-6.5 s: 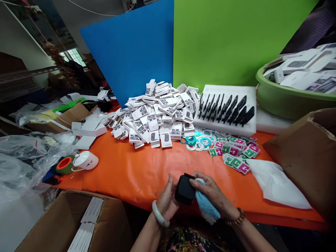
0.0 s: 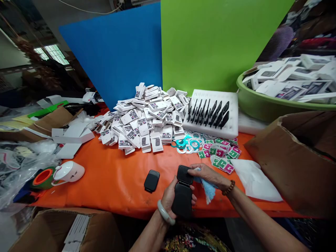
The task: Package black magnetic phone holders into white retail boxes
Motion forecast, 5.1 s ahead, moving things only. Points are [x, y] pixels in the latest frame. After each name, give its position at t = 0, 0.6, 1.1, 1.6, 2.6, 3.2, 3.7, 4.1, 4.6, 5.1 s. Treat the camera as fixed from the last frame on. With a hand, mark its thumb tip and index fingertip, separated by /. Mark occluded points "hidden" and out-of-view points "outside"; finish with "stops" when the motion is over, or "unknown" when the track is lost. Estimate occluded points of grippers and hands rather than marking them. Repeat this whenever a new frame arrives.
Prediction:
light blue cleaning cloth: [207, 188] [204, 195] [202, 201] [192, 211] [180, 215] [207, 182] [226, 130] [225, 127] [225, 127] [228, 120]
black folding phone holder: [183, 193] [176, 191] [180, 196] [170, 195] [166, 185] [160, 181] stops
left hand: [176, 175]/[194, 190] [168, 176]/[175, 176] [182, 184]/[185, 186] [164, 175]/[165, 181] [154, 181]/[150, 173] [157, 192]/[164, 176] unknown
right hand: [188, 169]/[192, 176] [185, 187]/[176, 184] [185, 184]/[182, 177] [175, 193]/[176, 191] [168, 191]/[173, 196] [197, 161]/[194, 162] [226, 118]/[229, 110] [227, 114]/[227, 107] [229, 114]/[229, 108] [229, 115]/[230, 107]

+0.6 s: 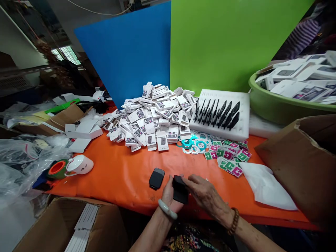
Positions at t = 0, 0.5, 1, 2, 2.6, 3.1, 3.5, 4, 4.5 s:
light blue cleaning cloth: [211, 195] [208, 201] [197, 211] [184, 214] [214, 183] [236, 132] [235, 128] [235, 129] [239, 121]
black folding phone holder: [181, 190] [185, 195] [175, 193] [171, 183] [165, 179] stops
left hand: [173, 174]/[181, 175] [188, 183]/[191, 186] [169, 173]/[170, 179] [159, 179]/[155, 171] [162, 189]/[169, 174] unknown
right hand: [191, 187]/[181, 183] [191, 183]/[188, 177] [180, 191]/[181, 190] [173, 189]/[178, 194] [204, 161]/[201, 162] [236, 118]/[240, 111] [238, 115]/[238, 107] [240, 115]/[241, 108] [240, 116]/[241, 108]

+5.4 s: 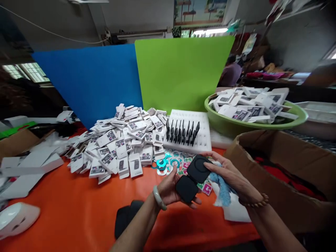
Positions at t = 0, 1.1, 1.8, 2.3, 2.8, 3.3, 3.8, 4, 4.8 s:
light blue cleaning cloth: [222, 189] hidden [189, 238] outside outside outside [184, 243] [192, 219] [180, 234]
black folding phone holder: [136, 209] [136, 209] [136, 209] [136, 209] [136, 209] [136, 209] [136, 209] [135, 217] [144, 216]
black folding phone holder: [193, 179] hidden [166, 234] [154, 238] [157, 238] [151, 227] [157, 210] [162, 214] [154, 217]
right hand: [205, 163]/[200, 155] [154, 206]/[148, 198] [169, 208]/[171, 211] outside/[156, 236] [167, 225]/[167, 218] [159, 228]/[161, 230] [163, 212]/[167, 213] [169, 210]/[172, 211] [160, 217]/[154, 199]

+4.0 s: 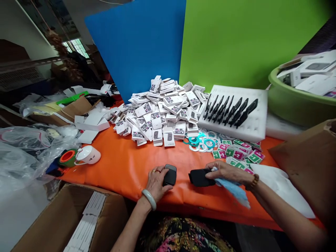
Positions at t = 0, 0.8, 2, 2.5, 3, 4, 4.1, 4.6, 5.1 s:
light blue cleaning cloth: [234, 190] [214, 198] [218, 166] [250, 119] [299, 113] [219, 155] [215, 157] [219, 184] hidden
black folding phone holder: [170, 175] [177, 176] [165, 176] stops
black folding phone holder: [202, 178] [189, 179] [182, 177] stops
black folding phone holder: [247, 113] [247, 113] [247, 113] [249, 109] [280, 98] [204, 186] [204, 186] [198, 185] [200, 172]
left hand: [171, 184]/[170, 171] [182, 192]/[181, 168] unknown
right hand: [207, 177]/[209, 179] [194, 181]/[188, 167] [212, 147]/[209, 144] [254, 103]/[259, 97] [305, 86]/[308, 75] [208, 153]/[203, 153] [215, 149]/[211, 151] [205, 166]/[203, 168] [188, 175]/[184, 168]

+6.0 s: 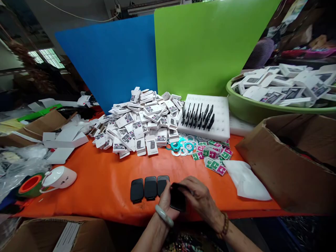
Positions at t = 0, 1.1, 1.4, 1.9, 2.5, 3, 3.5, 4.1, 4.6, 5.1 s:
light blue cleaning cloth: hidden [190, 200] [185, 202] [185, 202] [211, 140] [209, 131] [209, 132] [211, 134] [220, 129] [237, 178]
black folding phone holder: [178, 197] [178, 188] [176, 186] [176, 186] [178, 183] stops
black folding phone holder: [211, 121] [211, 121] [211, 121] [211, 121] [211, 121] [211, 119] [209, 118] [213, 120] [221, 111] [204, 162]
left hand: [171, 178]/[177, 184] [173, 196]/[171, 178] [176, 200]/[173, 180] [176, 198]/[173, 180] [174, 197]/[172, 180] [174, 196]/[172, 179] [174, 198]/[172, 180] [208, 150]/[206, 135] [208, 140]/[209, 131] [192, 151]/[211, 166]
right hand: [182, 187]/[177, 186] [183, 182]/[180, 176] [182, 181]/[181, 174] [182, 181]/[179, 178] [210, 128]/[213, 123] [214, 118]/[215, 111] [212, 119]/[212, 112] [213, 121]/[214, 116] [224, 114]/[222, 110] [215, 152]/[210, 154]

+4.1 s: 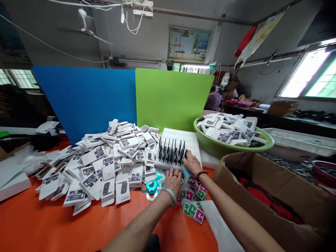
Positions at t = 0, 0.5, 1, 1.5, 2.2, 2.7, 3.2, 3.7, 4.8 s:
light blue cleaning cloth: [186, 171] [191, 167] [210, 234] [202, 243] outside [187, 238] outside [164, 225] [188, 241]
black folding phone holder: [186, 155] [191, 148] [180, 212] [171, 226] outside outside [156, 245] outside outside
left hand: [184, 190]/[181, 172] [184, 177]/[184, 166] [166, 198]/[186, 216] [161, 228]/[173, 233] [165, 247]/outside [157, 236]/[176, 249] [151, 234]/[165, 246] [155, 240]/[168, 247] [153, 240]/[170, 247]
right hand: [186, 157]/[186, 151] [192, 152]/[191, 148] [187, 200]/[183, 200] unknown

